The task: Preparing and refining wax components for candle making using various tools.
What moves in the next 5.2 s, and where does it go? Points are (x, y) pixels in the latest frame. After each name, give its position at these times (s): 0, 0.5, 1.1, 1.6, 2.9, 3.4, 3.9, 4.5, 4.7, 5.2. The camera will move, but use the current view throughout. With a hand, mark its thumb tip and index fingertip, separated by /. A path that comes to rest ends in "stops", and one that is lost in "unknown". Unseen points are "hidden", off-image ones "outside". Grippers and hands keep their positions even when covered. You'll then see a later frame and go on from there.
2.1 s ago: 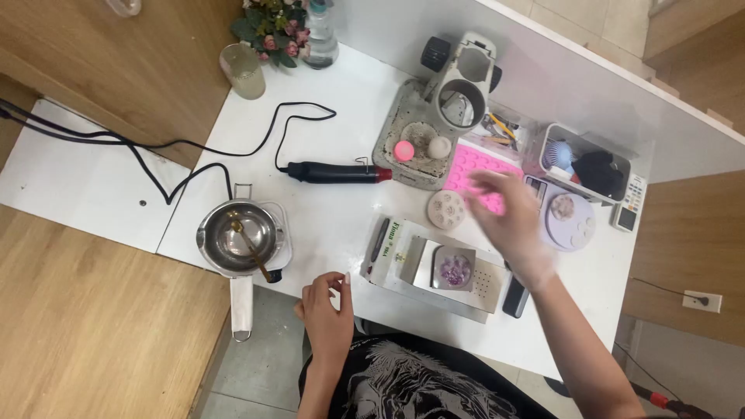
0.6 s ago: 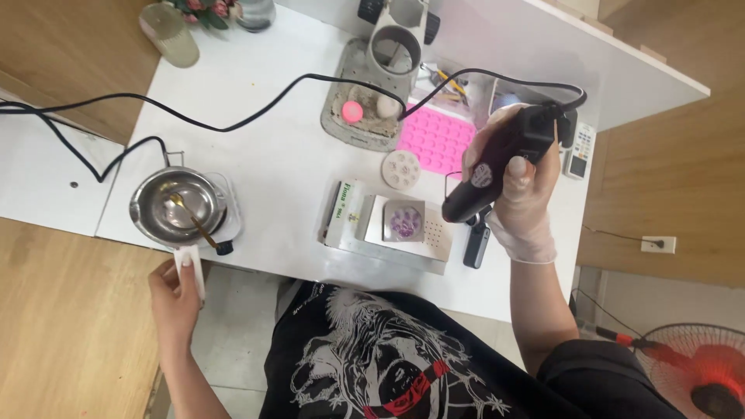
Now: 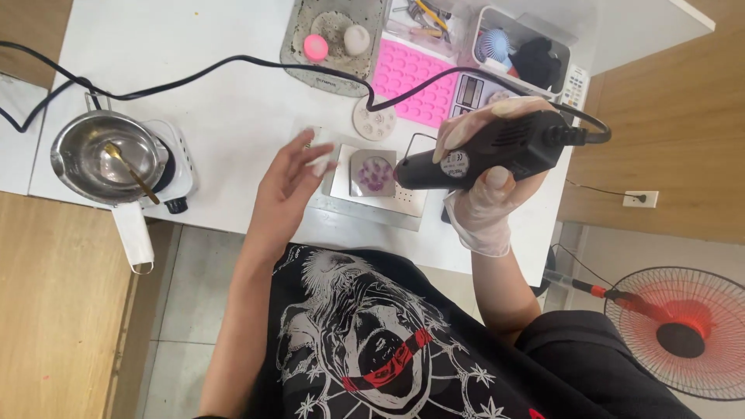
black heat gun with red nozzle: (483, 154) (487, 159) (478, 144) (491, 152) (454, 136) (447, 133) (445, 131) (435, 130) (437, 125) (430, 123)
left hand: (318, 171)/(313, 134) (279, 94)/(264, 41) (273, 98)/(260, 46) (276, 94)/(267, 42) (265, 100)/(255, 48) (264, 103)/(254, 50) (262, 104)/(252, 53) stops
right hand: (495, 176)/(498, 120) (517, 182)/(519, 116) (503, 174)/(501, 108) (509, 184)/(517, 119) (459, 157)/(472, 99) (449, 152)/(460, 94) (450, 151)/(460, 94) (448, 144)/(454, 90) (450, 137)/(452, 88) (440, 131)/(444, 83)

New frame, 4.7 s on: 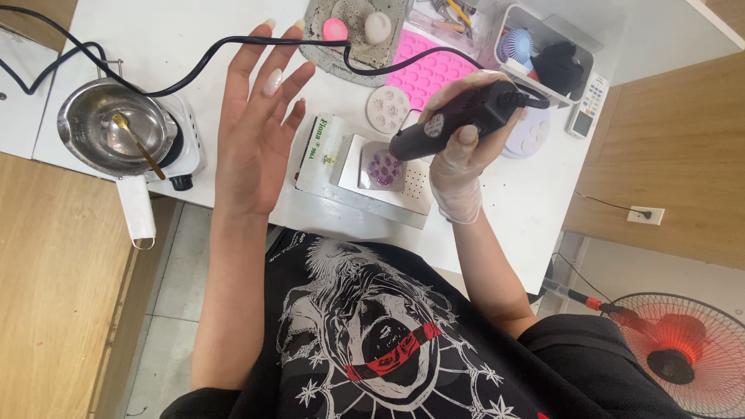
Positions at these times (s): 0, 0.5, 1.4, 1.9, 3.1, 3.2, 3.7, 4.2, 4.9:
black heat gun with red nozzle: (454, 121) (447, 118) (433, 116) (431, 117) (479, 151) (478, 144) (460, 139) (480, 143) (499, 138)
left hand: (274, 86)/(265, 32) (269, 86)/(260, 30) (266, 83)/(258, 28) (265, 85)/(257, 30) (302, 104)/(293, 42) (299, 104)/(291, 39) (275, 100)/(268, 43) (283, 103)/(279, 45) (272, 116)/(262, 46)
right hand: (467, 135)/(472, 84) (457, 127)/(465, 77) (441, 123)/(448, 74) (439, 124)/(447, 73) (496, 167)/(502, 117) (497, 161)/(501, 111) (488, 162)/(484, 102) (516, 161)/(509, 109) (511, 189)/(516, 103)

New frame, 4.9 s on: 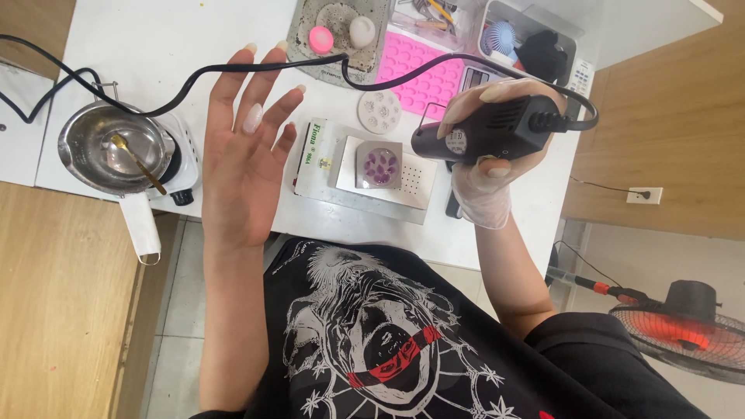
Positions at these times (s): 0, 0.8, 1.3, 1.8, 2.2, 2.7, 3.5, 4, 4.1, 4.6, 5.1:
black heat gun with red nozzle: (483, 132) (469, 114) (299, 26) (285, 97) (278, 123) (244, 89) (249, 94) stops
yellow-handled craft knife: (440, 10) (440, 10) (440, 10) (440, 10) (440, 10) (440, 10) (440, 10) (445, 10) (461, 13) (461, 223) (436, 234)
square gray mold with purple petal wax: (378, 165) (378, 165) (378, 165) (378, 165) (378, 165) (378, 165) (378, 165) (378, 165) (378, 165) (378, 165) (399, 191)
left hand: (257, 128)/(244, 61) (235, 129)/(227, 53) outside outside outside outside (305, 265)/(298, 251) (338, 297)/(332, 285) (344, 270)/(338, 260) (359, 206)/(356, 207) (375, 219)/(371, 220)
right hand: (495, 181)/(495, 97) (486, 145)/(488, 70) (239, 33)/outside (222, 25)/(254, 32) (257, 50)/(273, 74) (225, 34)/(277, 16) (448, 43)/(454, 34) (450, 16)/(454, 15) (460, 27)/(465, 25) (450, 241)/(447, 226) (418, 256)/(418, 230)

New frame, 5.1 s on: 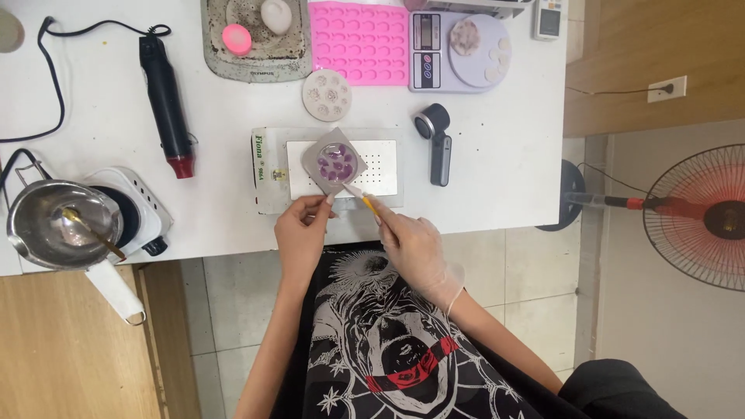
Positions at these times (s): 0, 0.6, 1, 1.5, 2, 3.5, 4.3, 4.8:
yellow-handled craft knife: (368, 203) (364, 207) (367, 204) (367, 198) (368, 192) (357, 168) (344, 154) (184, 262)
square gray mold with purple petal wax: (334, 162) (334, 165) (331, 165) (328, 167) (327, 167) (318, 171) stops
left hand: (328, 198)/(327, 200) (333, 198)/(343, 203) (331, 199)/(341, 204) (328, 200)/(338, 206) (324, 199)/(333, 206) (311, 200)/(315, 210) (308, 201)/(312, 209) (155, 301)/(132, 306)
right hand: (382, 224)/(373, 197) (379, 228)/(369, 198) (382, 226)/(372, 195) (386, 219)/(376, 187) (390, 210)/(373, 179) (384, 169)/(360, 154) (367, 148)/(342, 139) (257, 212)/(211, 208)

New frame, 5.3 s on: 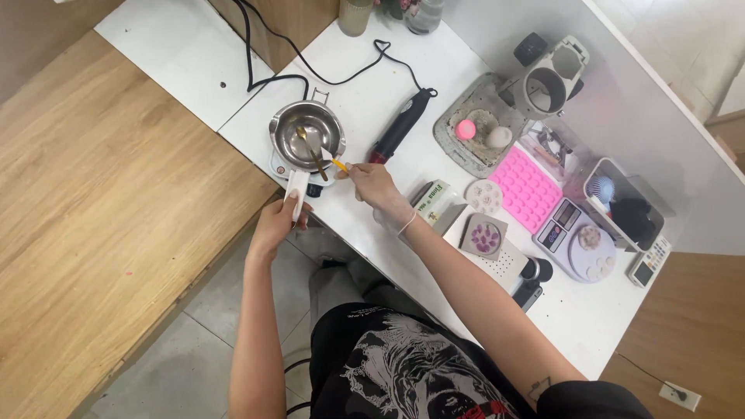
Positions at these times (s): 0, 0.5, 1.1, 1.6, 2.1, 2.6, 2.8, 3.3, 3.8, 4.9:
yellow-handled craft knife: (340, 165) (361, 182) (546, 241) (524, 222) (521, 245) (519, 232) (516, 236) (508, 267) (512, 263) (480, 268)
left hand: (295, 193)/(310, 212) (288, 190)/(300, 211) (385, 210)/(363, 172) (461, 265)/(452, 212) (459, 270)/(448, 217) (465, 259)/(453, 205) (468, 256)/(456, 202) (447, 263)/(436, 267) (453, 257)/(452, 271) (455, 247)/(451, 265)
right hand: (350, 165)/(337, 178) (375, 186)/(361, 199) (558, 256)/(550, 241) (533, 232)/(526, 216) (537, 259)/(524, 244) (531, 244)/(522, 228) (527, 248)/(519, 233) (521, 279)/(509, 262) (524, 280)/(516, 261) (491, 283)/(483, 266)

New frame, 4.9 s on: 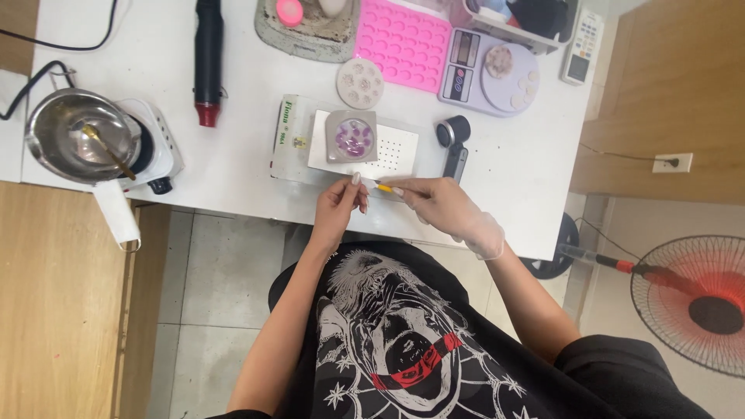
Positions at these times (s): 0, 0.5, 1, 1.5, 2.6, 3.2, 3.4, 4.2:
yellow-handled craft knife: (385, 187) (177, 151) (143, 134) (318, 163) (405, 175) (388, 172) (385, 159) (368, 166)
square gray mold with purple petal wax: (352, 136) (352, 136) (352, 136) (352, 136) (357, 155) (334, 150) (330, 150) (321, 147)
left hand: (357, 178)/(366, 196) (139, 158)/(159, 163) (112, 150)/(106, 150) (232, 155)/(212, 135) (382, 138)/(379, 136) (316, 124)/(311, 130) (298, 137)/(292, 146) (308, 173)/(310, 175)
right hand: (401, 196)/(388, 183) (191, 155)/(181, 148) (146, 135)/(159, 135) (331, 171)/(322, 160) (422, 186)/(406, 170) (404, 184)/(390, 166) (401, 169)/(387, 151) (387, 175)/(368, 161)

